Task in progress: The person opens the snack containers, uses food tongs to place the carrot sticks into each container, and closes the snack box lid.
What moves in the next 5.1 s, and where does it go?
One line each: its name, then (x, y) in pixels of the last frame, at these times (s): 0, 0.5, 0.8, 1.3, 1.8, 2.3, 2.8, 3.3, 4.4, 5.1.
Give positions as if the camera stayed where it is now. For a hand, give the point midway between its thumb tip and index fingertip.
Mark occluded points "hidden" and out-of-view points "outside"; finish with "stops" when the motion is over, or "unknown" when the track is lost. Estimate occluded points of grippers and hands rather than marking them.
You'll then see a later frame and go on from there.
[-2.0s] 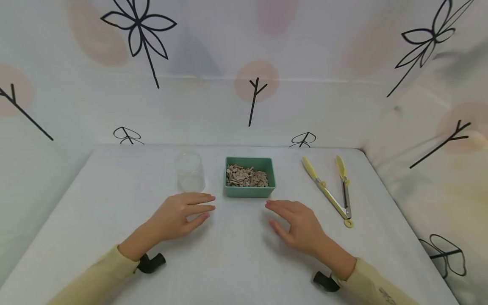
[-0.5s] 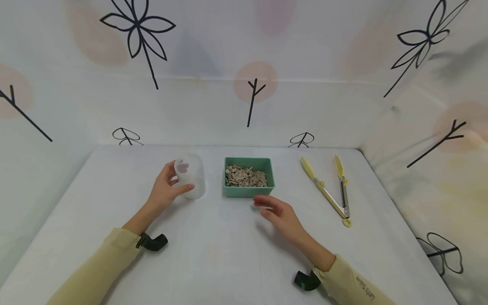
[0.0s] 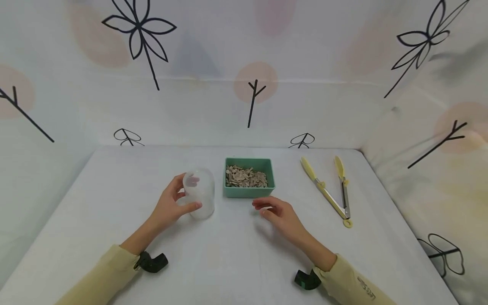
clear plastic jar: (200, 195) (220, 210) (228, 215) (232, 217) (233, 219) (234, 220) (235, 224) (235, 228) (232, 220) (233, 220)
clear round lid: (198, 181) (223, 200) (234, 209) (244, 215) (247, 217) (248, 217) (251, 220) (250, 225) (248, 218) (247, 218)
left hand: (203, 190) (224, 207) (234, 213) (243, 216) (243, 219) (243, 220) (248, 225) (249, 228) (243, 218) (243, 220)
right hand: (263, 207) (261, 204) (258, 203) (250, 209) (250, 210) (250, 213) (253, 215) (253, 218) (254, 208) (254, 208)

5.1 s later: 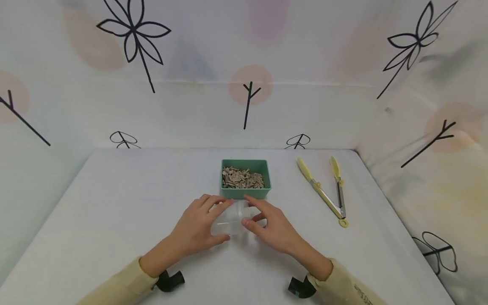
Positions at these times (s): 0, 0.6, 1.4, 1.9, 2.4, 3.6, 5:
clear plastic jar: (229, 221) (228, 221) (225, 218) (218, 210) (208, 202) (205, 197) (205, 197)
clear round lid: (243, 219) (244, 219) (260, 219) (271, 219) stops
yellow food tongs: (328, 191) (328, 191) (328, 191) (328, 191) (328, 191) (327, 187) (320, 182)
left hand: (239, 221) (239, 222) (233, 215) (225, 207) (216, 199) (213, 193) (214, 191)
right hand: (250, 208) (249, 217) (263, 218) (274, 220) (275, 221) (339, 185) (332, 181)

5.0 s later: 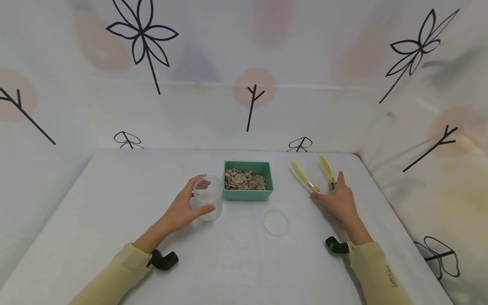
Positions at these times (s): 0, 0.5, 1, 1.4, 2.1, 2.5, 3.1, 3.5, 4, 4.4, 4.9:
yellow food tongs: (323, 185) (316, 182) (304, 177) (285, 177) (270, 178) (272, 177) (275, 172) (277, 168) (265, 165) (252, 174) (255, 172)
portion of sunflower seeds: hidden hidden hidden hidden hidden hidden (237, 172) (236, 165) (218, 167) (204, 180) (208, 210)
right hand: (334, 184) (322, 185) (311, 180) (295, 180) (278, 177) (281, 180) (285, 176) (286, 171) (274, 170) (260, 176) (262, 175)

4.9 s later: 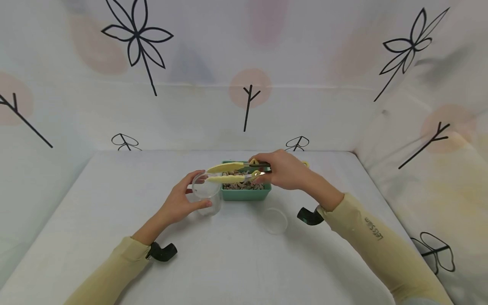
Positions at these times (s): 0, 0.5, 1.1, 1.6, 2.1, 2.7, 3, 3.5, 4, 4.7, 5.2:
yellow food tongs: (252, 171) (270, 169) (271, 175) (270, 174) (274, 171) (271, 162) (262, 163) (246, 173) (246, 176) (256, 173) (274, 177)
portion of sunflower seeds: hidden hidden hidden (238, 174) (237, 171) (232, 159) (219, 161) (201, 176) (199, 181) hidden hidden
right hand: (259, 174) (277, 170) (279, 174) (279, 176) (282, 174) (280, 166) (270, 167) (253, 176) (252, 181) (262, 176) (281, 178)

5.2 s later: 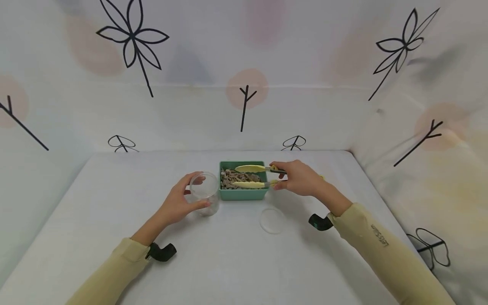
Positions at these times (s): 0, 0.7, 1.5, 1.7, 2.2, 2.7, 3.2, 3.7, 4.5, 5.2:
yellow food tongs: (271, 176) (266, 173) (271, 171) (273, 169) (274, 164) (274, 162) (259, 162) (246, 173) (244, 174) (263, 170)
portion of sunflower seeds: hidden hidden (235, 174) (235, 170) (235, 162) (233, 159) (214, 162) (200, 174) (199, 182) hidden
right hand: (278, 177) (272, 174) (279, 172) (280, 171) (281, 167) (281, 165) (267, 166) (251, 174) (250, 175) (269, 171)

